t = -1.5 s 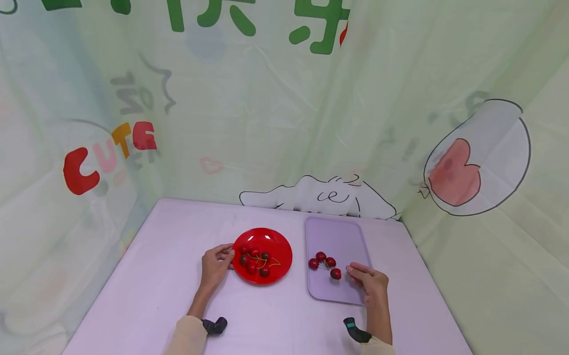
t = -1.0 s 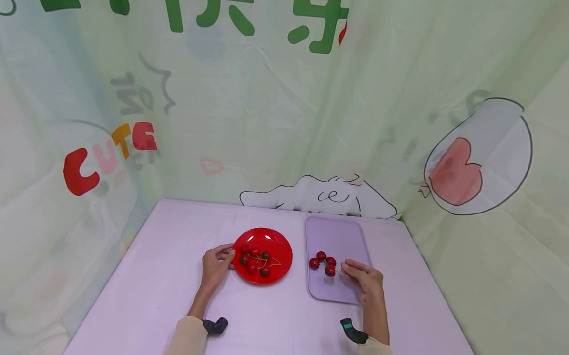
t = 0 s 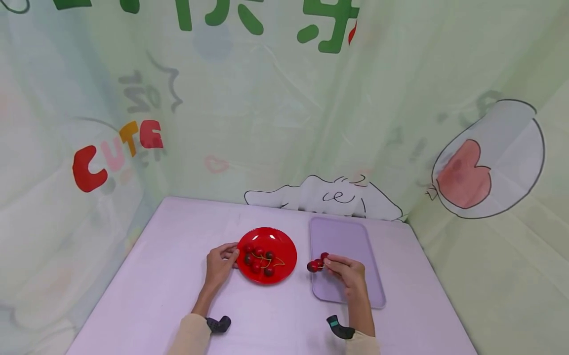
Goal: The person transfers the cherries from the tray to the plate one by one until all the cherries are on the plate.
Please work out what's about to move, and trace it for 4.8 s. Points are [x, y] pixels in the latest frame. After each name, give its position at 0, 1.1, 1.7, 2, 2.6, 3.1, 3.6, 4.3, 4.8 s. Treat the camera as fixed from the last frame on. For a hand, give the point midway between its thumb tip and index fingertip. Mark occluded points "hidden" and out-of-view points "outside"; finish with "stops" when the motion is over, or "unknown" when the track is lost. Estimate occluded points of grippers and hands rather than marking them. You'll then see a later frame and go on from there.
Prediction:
dark red cherry: [312, 266] [295, 265] [289, 266] [286, 265] [282, 268] [280, 269] stops
right hand: [339, 258] [321, 254] [316, 254] [314, 253] [310, 254] [308, 257] [306, 258] [308, 258] [314, 258]

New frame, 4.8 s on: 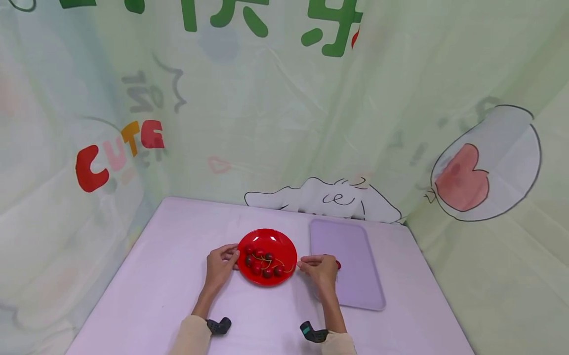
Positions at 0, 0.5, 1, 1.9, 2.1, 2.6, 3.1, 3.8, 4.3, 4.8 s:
right hand: [314, 259] [324, 260] [337, 260] [357, 266] [357, 269] [353, 273] [352, 274] [353, 273] stops

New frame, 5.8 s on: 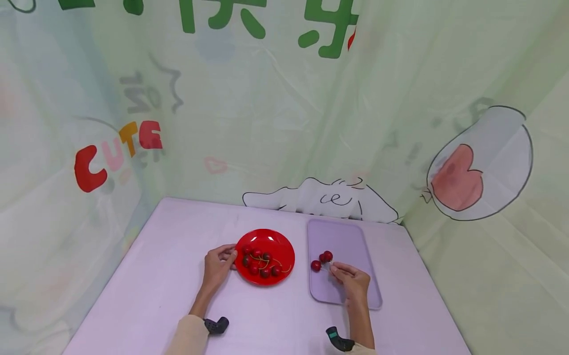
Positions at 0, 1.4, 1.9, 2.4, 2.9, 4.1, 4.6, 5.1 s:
dark red cherry: [327, 255] [307, 252] [299, 250] [294, 249] [288, 251] [282, 255] stops
right hand: [345, 264] [327, 260] [320, 258] [315, 256] [308, 257] [303, 257] [300, 258] [298, 258]

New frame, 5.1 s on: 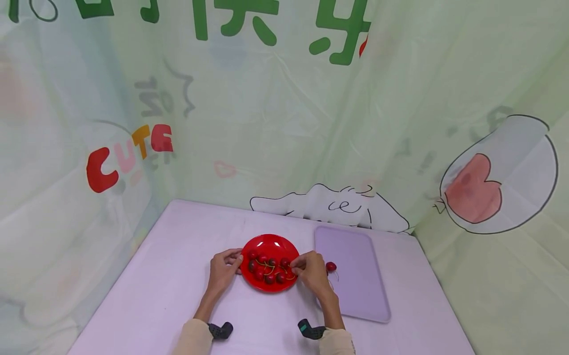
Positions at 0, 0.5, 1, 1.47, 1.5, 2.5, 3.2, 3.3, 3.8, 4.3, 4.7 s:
dark red cherry: hidden hidden [322, 275] [322, 275] [322, 275] [322, 275] [323, 274] [323, 274] [324, 271] [323, 268] [317, 264]
right hand: [304, 266] [308, 265] [330, 258] [347, 260] [348, 261] [347, 284] [345, 285] [345, 285] [346, 283] [345, 281] [338, 276]

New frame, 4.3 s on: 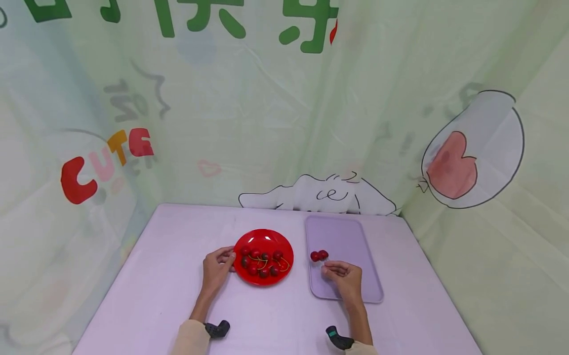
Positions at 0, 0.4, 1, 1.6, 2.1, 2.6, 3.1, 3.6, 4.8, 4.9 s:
dark red cherry: [315, 256] [309, 253] [301, 248] [296, 247] [291, 245] [287, 245] [285, 242] [281, 244] [277, 246] [277, 246]
right hand: [337, 266] [330, 262] [322, 256] [318, 254] [312, 252] [308, 251] [306, 249] [302, 248] [297, 249] [297, 249]

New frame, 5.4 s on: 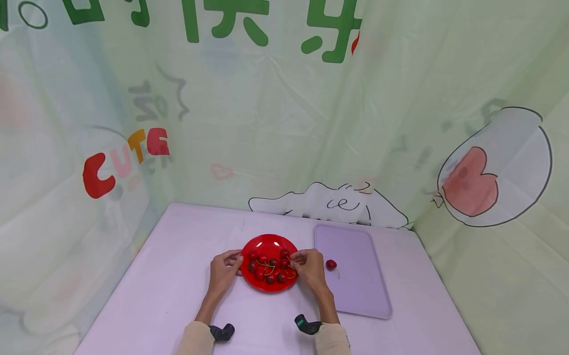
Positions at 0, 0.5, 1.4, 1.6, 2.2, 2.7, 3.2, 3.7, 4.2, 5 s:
right hand: [304, 259] [304, 260] [325, 260] [330, 260] [344, 262] [355, 268] [354, 273] stops

